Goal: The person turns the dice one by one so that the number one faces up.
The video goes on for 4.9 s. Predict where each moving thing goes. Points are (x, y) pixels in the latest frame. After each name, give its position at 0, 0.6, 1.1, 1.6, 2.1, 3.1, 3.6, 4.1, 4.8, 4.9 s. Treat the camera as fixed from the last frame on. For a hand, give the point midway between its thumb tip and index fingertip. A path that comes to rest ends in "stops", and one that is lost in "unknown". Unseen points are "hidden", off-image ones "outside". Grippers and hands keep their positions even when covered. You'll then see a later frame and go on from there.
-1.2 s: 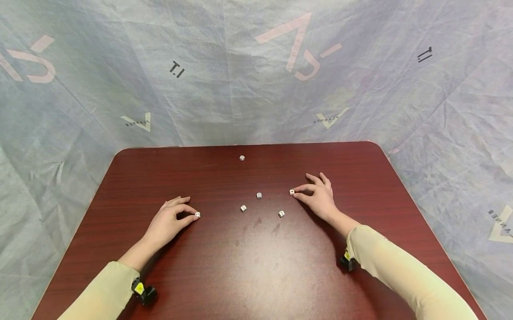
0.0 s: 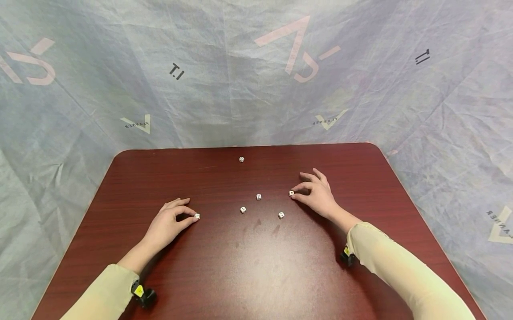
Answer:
small white die: (292, 193) (291, 193) (294, 183) (290, 176) (284, 173) (278, 171) stops
right hand: (294, 195) (294, 195) (296, 186) (292, 178) (286, 174) (280, 173) (277, 173) (277, 173) (286, 169) (288, 170)

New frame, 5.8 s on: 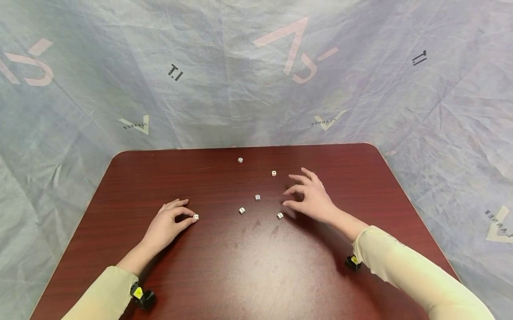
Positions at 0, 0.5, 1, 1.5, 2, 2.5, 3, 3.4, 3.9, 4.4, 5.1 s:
small white die: (280, 215) (280, 215) (281, 213) (281, 212) (281, 212) (285, 204) (284, 201) stops
right hand: (286, 201) (280, 216) (283, 214) (283, 214) (283, 214) (287, 205) stops

